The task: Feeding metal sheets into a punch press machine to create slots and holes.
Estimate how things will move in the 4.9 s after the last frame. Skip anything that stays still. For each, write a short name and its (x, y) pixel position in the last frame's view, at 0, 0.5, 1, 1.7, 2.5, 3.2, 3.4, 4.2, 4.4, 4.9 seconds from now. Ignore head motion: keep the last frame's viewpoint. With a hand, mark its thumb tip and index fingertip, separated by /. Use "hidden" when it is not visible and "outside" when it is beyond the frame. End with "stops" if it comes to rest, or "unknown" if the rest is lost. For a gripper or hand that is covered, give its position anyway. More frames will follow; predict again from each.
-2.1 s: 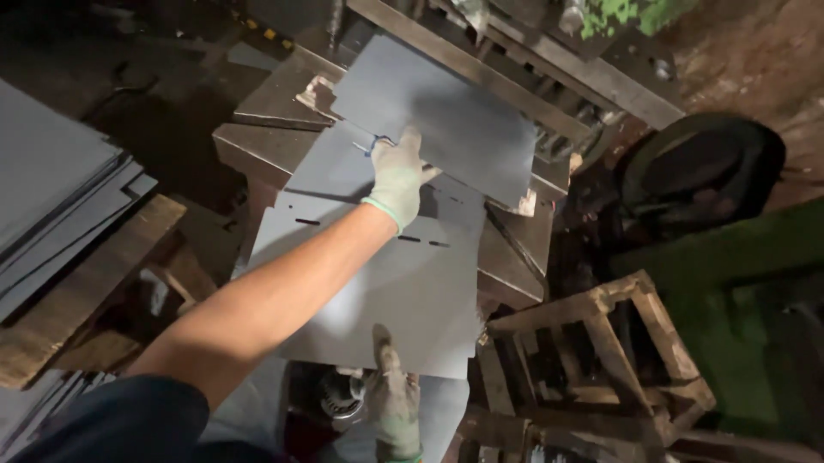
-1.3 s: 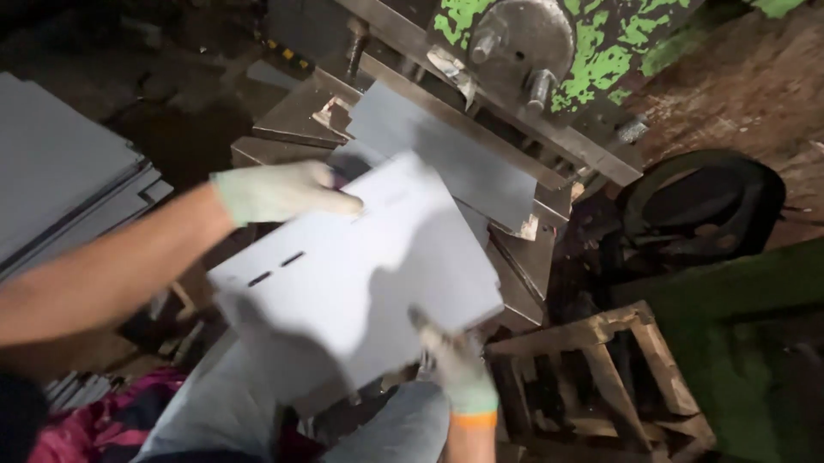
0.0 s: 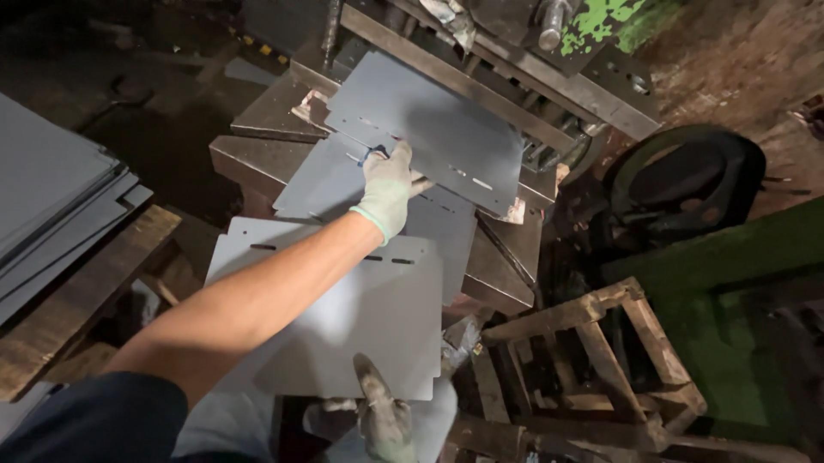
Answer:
grey metal sheet: (425, 135) (440, 143) (387, 249) (370, 229) (370, 229) hidden hidden hidden hidden hidden
grey metal sheet: (332, 309) (337, 259) (392, 150) (428, 137) (430, 147) (368, 257) (406, 300) (363, 244) stops
grey metal sheet: (39, 174) (39, 174) (39, 174) (39, 174) outside (73, 149) (285, 190) (427, 154) (418, 153) (420, 160)
left hand: (406, 141)/(402, 147) (328, 193)/(314, 210) (350, 140)/(348, 149) (412, 151)/(409, 153) (66, 250)/outside outside (257, 189)/(256, 212) (418, 162)/(410, 166) (417, 160)/(412, 162) (224, 193)/(203, 225)
right hand: (367, 368)/(368, 352) (447, 252)/(448, 239) (413, 282)/(393, 273) (408, 289)/(388, 287) (468, 179)/(445, 175) (391, 320)/(384, 299) (403, 307)/(385, 298) (390, 308)/(371, 297) (420, 285)/(392, 276) (490, 181)/(464, 178)

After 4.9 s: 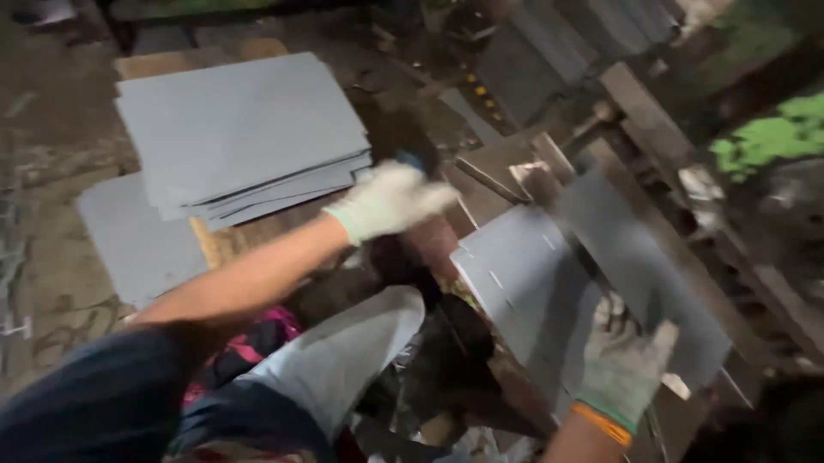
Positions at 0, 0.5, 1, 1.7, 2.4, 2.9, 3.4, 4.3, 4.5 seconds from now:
grey metal sheet: (644, 270) (618, 279) (499, 365) (466, 339) (483, 275) (603, 255) (627, 249) (652, 284) (519, 332)
grey metal sheet: (238, 129) (237, 130) (599, 246) (648, 257) (686, 290) (504, 335) (481, 337) (552, 265) (602, 263)
left hand: (451, 197)/(413, 208) (268, 167)/(266, 154) (550, 224)/(541, 235) (625, 254)/(617, 254) (518, 231)/(501, 246) (592, 250)/(574, 244) (615, 256)/(607, 253) (540, 214)/(534, 218) (586, 233)/(581, 240)
right hand: (675, 320)/(640, 297) (607, 324)/(605, 311) (504, 415)/(501, 389) (444, 429)/(467, 412) (688, 376)/(624, 319) (507, 417)/(499, 386) (485, 431)/(479, 402) (633, 336)/(612, 319) (563, 377)/(544, 354)

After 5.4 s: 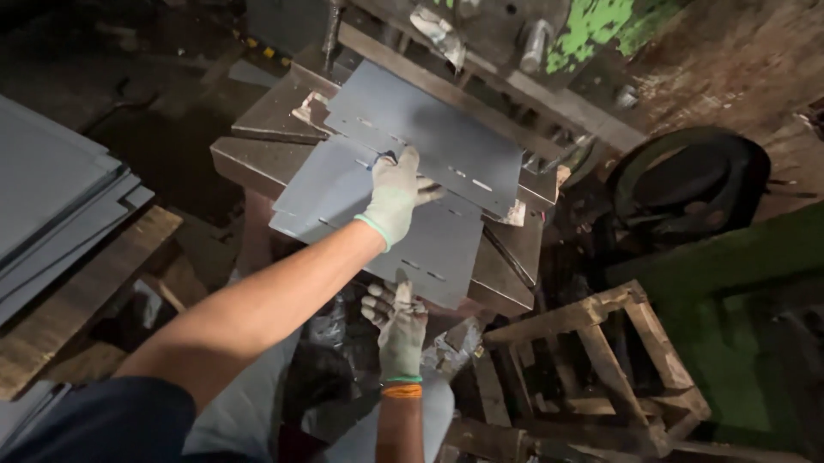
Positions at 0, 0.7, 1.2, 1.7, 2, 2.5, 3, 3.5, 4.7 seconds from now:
grey metal sheet: (425, 141) (438, 153) (369, 238) (385, 233) stops
grey metal sheet: (39, 174) outside outside outside outside outside outside outside outside
left hand: (416, 151)/(413, 157) (50, 226)/outside outside (56, 296)/outside (4, 288)/outside (18, 305)/outside (14, 301)/outside (14, 299)/outside outside
right hand: (409, 288)/(389, 287) (453, 206)/(439, 200) (405, 292)/(394, 289) (380, 320)/(395, 308) (364, 305)/(366, 294) (134, 250)/(135, 248) (112, 220)/(125, 217) (129, 209)/(136, 211) (349, 366)/(353, 368)

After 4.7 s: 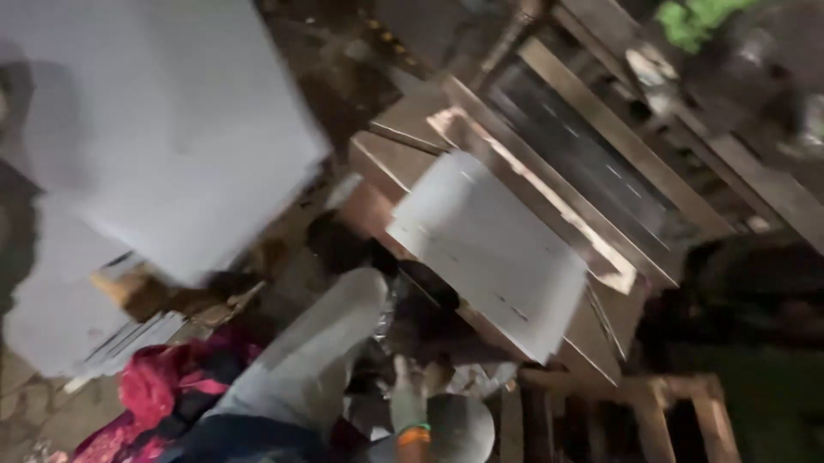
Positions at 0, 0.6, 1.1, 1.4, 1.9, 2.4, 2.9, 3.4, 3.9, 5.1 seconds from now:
grey metal sheet: (161, 129) (588, 183) (579, 183) (574, 179) (570, 186) (553, 229) (478, 311) (468, 323) (476, 326) (577, 189)
grey metal sheet: hidden (295, 147) (295, 147) (295, 147) (94, 173) (193, 140) (590, 202) (582, 197) (598, 201) (453, 313)
left hand: (186, 125)/(195, 105) (560, 183)/(542, 187) (555, 177)/(540, 184) (554, 174)/(544, 182) (285, 205)/(241, 183) (172, 140)/(165, 178) (549, 196)/(537, 197) (552, 193)/(540, 194) (501, 266)/(479, 262) (551, 194)/(542, 196)
right hand: (401, 357)/(401, 359) (394, 366)/(391, 363) (397, 358)/(388, 352) (517, 326)/(499, 315) (596, 224)/(572, 211) (558, 275)/(546, 260) (481, 381)/(467, 357) (473, 399)/(475, 373) (523, 381)/(519, 351) (453, 385)/(442, 363)

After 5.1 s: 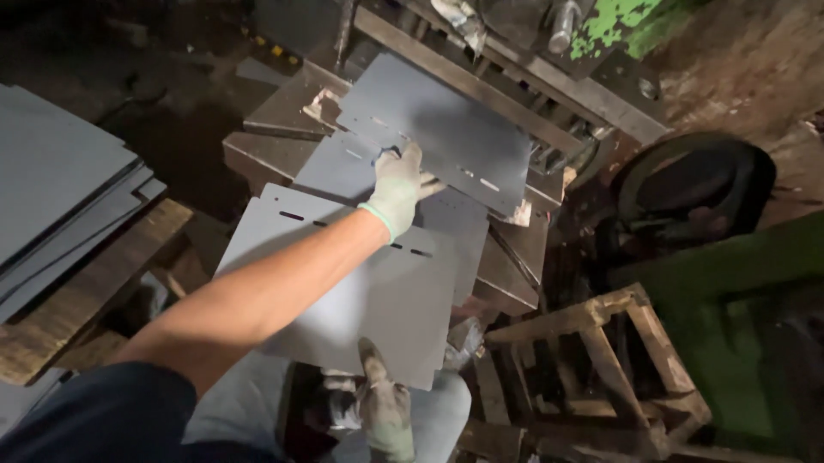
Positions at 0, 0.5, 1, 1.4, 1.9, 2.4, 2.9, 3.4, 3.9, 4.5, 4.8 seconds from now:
grey metal sheet: (435, 132) (431, 137) (472, 189) (380, 239) (363, 235) (363, 235) (363, 235) hidden hidden hidden hidden
grey metal sheet: (341, 286) (354, 285) (354, 151) (432, 137) (434, 141) (431, 157) (421, 186) (423, 258) (371, 233) stops
grey metal sheet: (45, 167) (45, 167) (45, 167) (45, 167) (45, 167) (45, 167) outside (134, 137) (432, 143) (413, 139) (403, 154)
left hand: (416, 145)/(415, 150) (380, 205)/(357, 184) (282, 135)/(288, 155) (417, 152)/(415, 154) (419, 153)/(417, 156) (365, 169)/(373, 175) (29, 301)/outside (139, 148)/(168, 162) (420, 155)/(413, 161) (410, 139)/(410, 142) (320, 183)/(329, 194)
right hand: (368, 356)/(358, 339) (415, 337)/(414, 315) (453, 216)/(438, 214) (412, 301)/(387, 296) (403, 285)/(382, 294) (463, 194)/(438, 189) (426, 234)/(419, 228) (398, 293)/(386, 282) (399, 294)/(394, 276) (400, 284)/(375, 282) (468, 192)/(439, 189)

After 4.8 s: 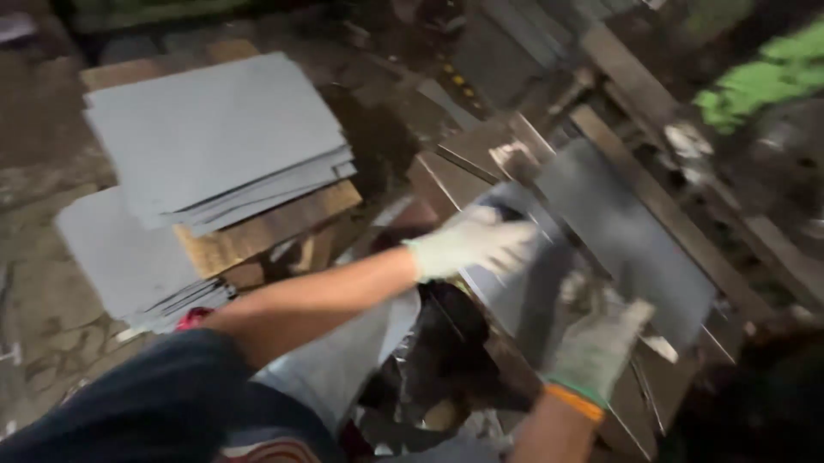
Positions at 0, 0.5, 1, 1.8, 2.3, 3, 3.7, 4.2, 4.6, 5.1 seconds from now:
grey metal sheet: (624, 244) (603, 280) (514, 310) (521, 314) (502, 357) (501, 367) (602, 253) (639, 251) (629, 253) (664, 281)
grey metal sheet: (212, 135) (234, 141) (196, 140) (379, 141) (654, 256) (664, 277) (521, 314) (492, 341) (505, 366) (537, 280)
left hand: (523, 227)/(515, 237) (272, 208)/(277, 178) (287, 184)/(254, 134) (290, 107)/(291, 128) (607, 243)/(593, 241) (616, 243)/(601, 246) (548, 204)/(540, 206) (615, 257)/(600, 253) (612, 256)/(595, 253) (507, 218)/(486, 236)
right hand: (650, 306)/(612, 284) (597, 321)/(585, 309) (525, 360)/(518, 342) (514, 376)/(504, 352) (475, 427)/(482, 404) (481, 434)/(496, 416) (585, 349)/(563, 335) (478, 417)/(468, 386) (493, 435)/(501, 411) (663, 321)/(625, 293)

